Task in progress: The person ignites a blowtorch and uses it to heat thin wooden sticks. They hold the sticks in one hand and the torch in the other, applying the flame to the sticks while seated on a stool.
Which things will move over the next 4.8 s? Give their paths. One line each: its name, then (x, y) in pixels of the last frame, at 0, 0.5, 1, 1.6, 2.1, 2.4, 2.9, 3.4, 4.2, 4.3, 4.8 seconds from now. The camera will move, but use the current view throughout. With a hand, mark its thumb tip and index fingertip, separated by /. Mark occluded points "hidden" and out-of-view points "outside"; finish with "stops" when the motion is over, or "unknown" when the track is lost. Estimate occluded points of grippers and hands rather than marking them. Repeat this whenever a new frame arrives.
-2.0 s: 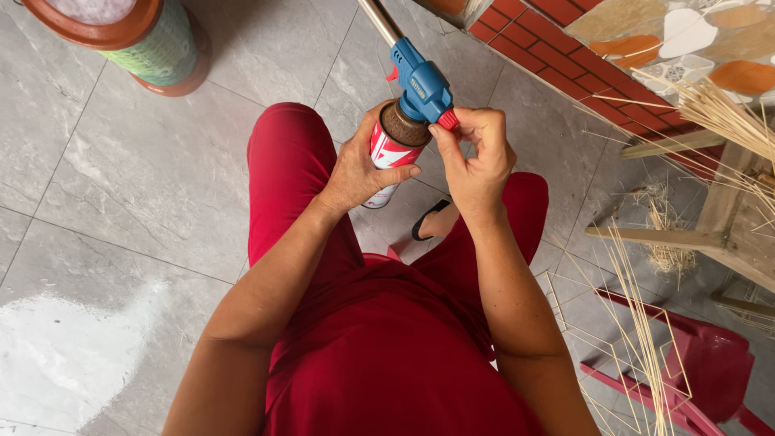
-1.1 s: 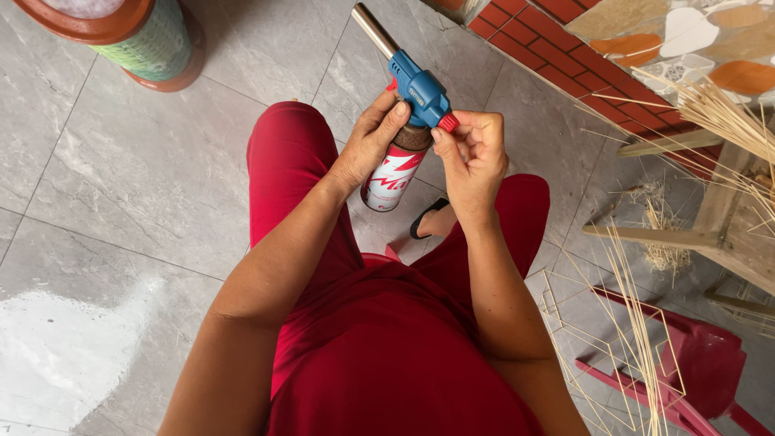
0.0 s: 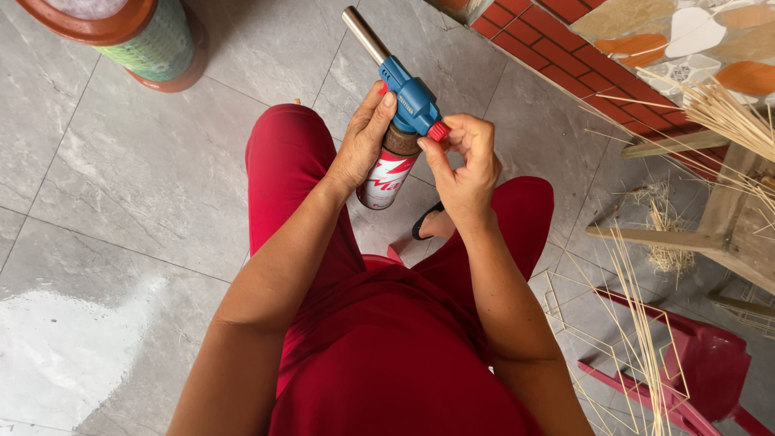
left hand: (391, 93)/(411, 87) (395, 98)/(406, 91) (395, 98)/(406, 85) (387, 88)/(408, 98) (407, 82)/(422, 104) (410, 84)/(425, 106) (409, 82)/(425, 105) (411, 83)/(427, 103) (408, 82)/(424, 96) (408, 82)/(423, 95) (384, 77)/(400, 95)
right hand: (425, 136)/(449, 123) (435, 133)/(447, 132) (441, 127)/(444, 127) (444, 130)/(442, 131) (437, 140)/(452, 140) (433, 145)/(451, 140) (444, 149)/(459, 143) (445, 152)/(461, 142) (444, 137)/(456, 138) (443, 133)/(452, 138) (419, 131)/(432, 129)

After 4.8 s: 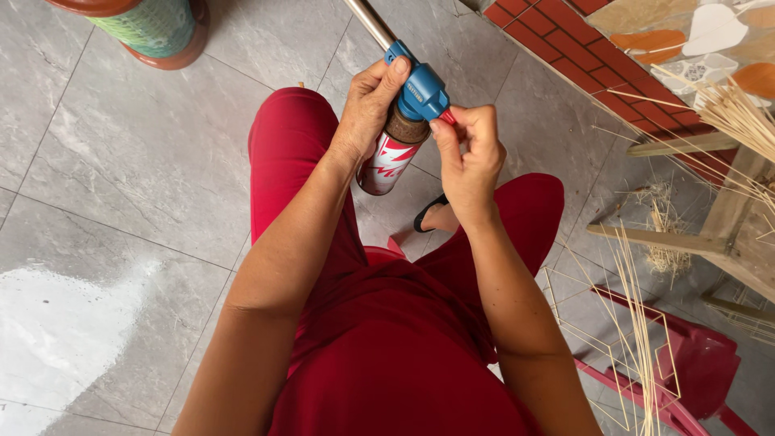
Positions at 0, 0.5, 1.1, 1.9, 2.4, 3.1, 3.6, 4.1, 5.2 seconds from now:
blue blowtorch on gas canister: (409, 115) (409, 115) (414, 114) (413, 112) (413, 112) (415, 112) (414, 112) (414, 112) (423, 124)
left hand: (401, 61)/(416, 81) (395, 57)/(416, 80) (408, 62)/(421, 81) (403, 53)/(420, 77) (403, 53)/(421, 77) (405, 56)/(423, 74) (410, 58)/(425, 74) (405, 55)/(421, 73) (421, 70)/(447, 69)
right hand: (436, 119)/(449, 117) (443, 119)/(460, 107) (464, 108)/(461, 126) (470, 114)/(461, 109) (446, 123)/(463, 106) (470, 108)/(458, 115) (452, 111)/(459, 117) (442, 117)/(459, 108) (419, 136)/(434, 112)

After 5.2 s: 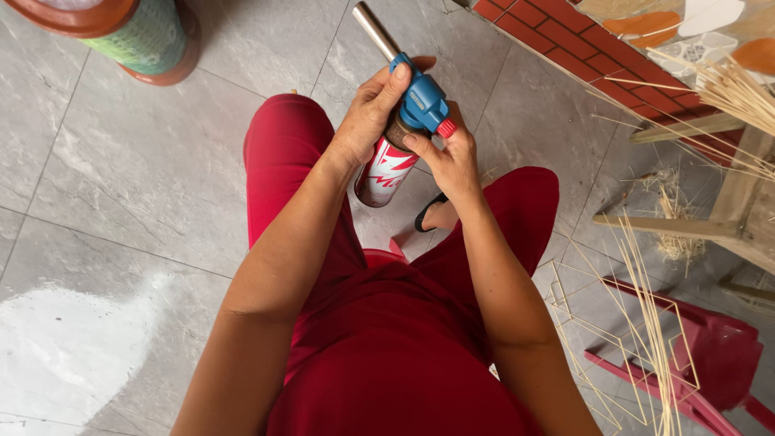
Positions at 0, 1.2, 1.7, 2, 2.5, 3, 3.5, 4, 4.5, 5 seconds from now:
blue blowtorch on gas canister: (411, 124) (470, 145) (429, 144) (402, 136) (388, 126) (372, 110) (336, 100) (325, 101) (322, 97) (314, 86)
small bundle of thin wooden sticks: (651, 327) (651, 327) (651, 327) outside (710, 314) (549, 103) (381, 33) outside (417, 9) (394, 8)
wooden stick frame: (620, 343) (620, 343) (620, 343) (631, 340) (610, 311) (532, 117) (426, 26) (418, 35) (413, 30) (413, 22)
left hand: (402, 70)/(430, 67) (480, 190)/(486, 105) (445, 178)/(434, 102) (417, 170)/(403, 97) (405, 154)/(387, 76) (396, 143)/(376, 62) (366, 128)/(331, 50) (355, 126)/(316, 55) (353, 118)/(312, 56) (350, 108)/(300, 44)
right hand: (408, 136)/(421, 111) (655, 328)/(673, 323) (616, 357)/(667, 354) (660, 344)/(660, 351) (630, 285)/(626, 286) (522, 114)/(522, 115) (375, 46)/(381, 52) outside (405, 20)/outside (377, 10)/(375, 12)

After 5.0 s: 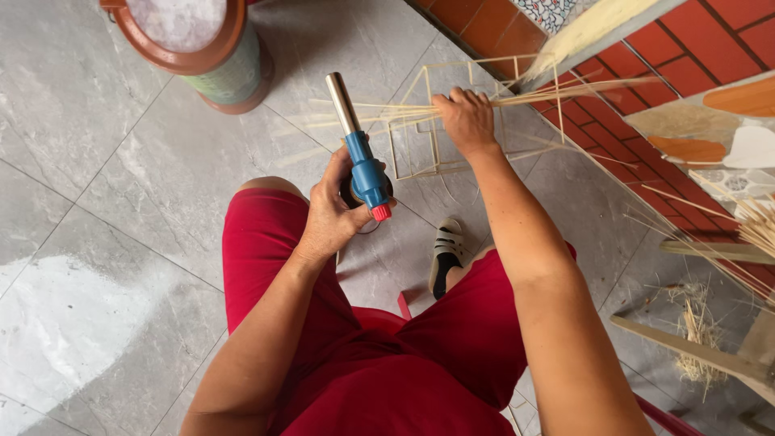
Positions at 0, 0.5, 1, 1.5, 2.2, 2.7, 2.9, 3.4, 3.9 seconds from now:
blue blowtorch on gas canister: (367, 179) (376, 181) (375, 176) (383, 159) (384, 162) (379, 169) (363, 194) (361, 263) (401, 278)
left hand: (394, 206)/(364, 141) (400, 209)/(377, 137) (402, 205)/(371, 139) (409, 176)/(365, 121) (418, 178)/(374, 131) (410, 182)/(363, 133) (395, 204)/(345, 149) (391, 273)/(347, 219) (427, 295)/(389, 241)
right hand: (441, 103)/(439, 104) (409, 122)/(416, 96) (420, 153)/(419, 100) (414, 192)/(422, 186) (403, 176)/(416, 183) (396, 188)/(409, 192) (381, 220)/(396, 223) (372, 291)/(388, 292) (411, 314)/(428, 316)

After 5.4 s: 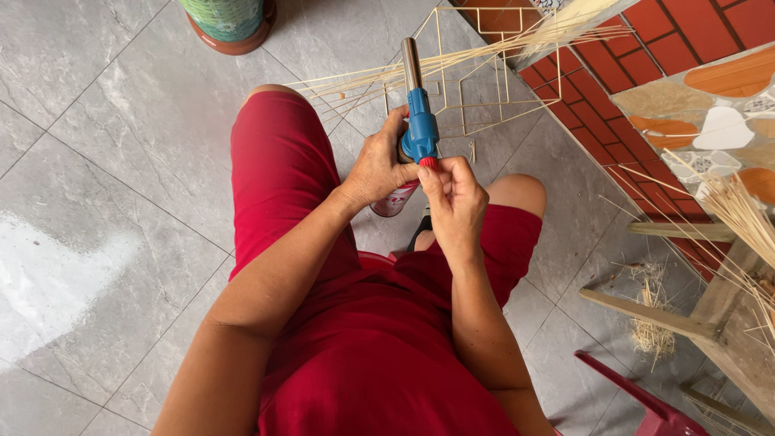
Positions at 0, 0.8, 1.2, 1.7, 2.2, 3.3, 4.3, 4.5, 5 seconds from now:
blue blowtorch on gas canister: (417, 139) (412, 140) (417, 122) (416, 125) (417, 124) (417, 118) (457, 127) (480, 130) (475, 136)
long thin wooden stick: hidden hidden hidden hidden hidden hidden (449, 52) (445, 57) (451, 31)
left hand: (435, 169)/(412, 110) (435, 185)/(404, 80) (400, 135)/(382, 100) (397, 141)/(395, 120) (435, 160)/(398, 136) (436, 154)/(403, 141) (420, 55)/(411, 47) (413, 61)/(407, 62) (424, 31)/(422, 31)
right hand: (421, 169)/(432, 174) (394, 185)/(410, 119) (414, 161)/(409, 89) (397, 143)/(407, 95) (391, 141)/(405, 103) (401, 124)/(404, 98) (433, 131)/(458, 93) (456, 133)/(483, 98) (452, 141)/(474, 103)

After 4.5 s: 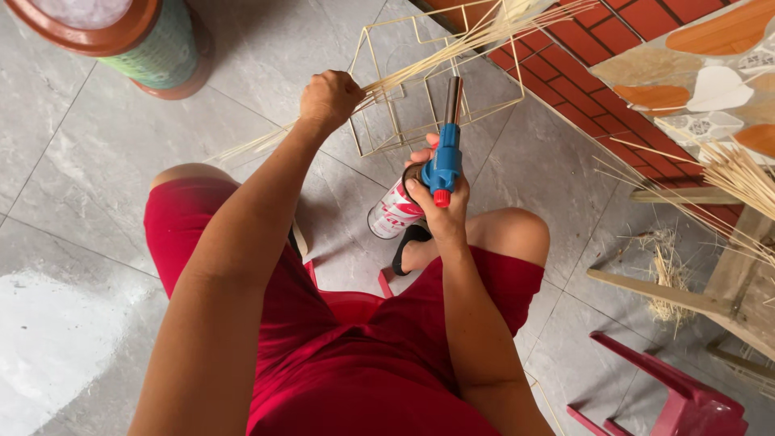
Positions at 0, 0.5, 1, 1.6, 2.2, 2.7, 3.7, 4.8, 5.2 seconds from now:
blue blowtorch on gas canister: (432, 173) (427, 182) (418, 190) (415, 196) (458, 177) (461, 182) (437, 201) (448, 185) (459, 182)
long thin wooden stick: (394, 78) (389, 57) (365, 65) (317, 97) (305, 91) (312, 83) (295, 71) (296, 80) (295, 82)
left hand: (359, 89)/(354, 90) (360, 64)/(357, 63) (342, 72)/(343, 70) (269, 115)/(276, 106) (212, 135)/(222, 124) (205, 144)/(210, 130) (109, 189)/(108, 182) (101, 203)/(101, 196) (94, 204)/(95, 199)
right hand: (407, 181)/(430, 138) (404, 191)/(420, 146) (397, 202)/(406, 154) (398, 210)/(406, 159) (439, 184)/(458, 137) (440, 193)/(458, 138) (420, 218)/(424, 158) (434, 195)/(442, 138) (446, 190)/(459, 132)

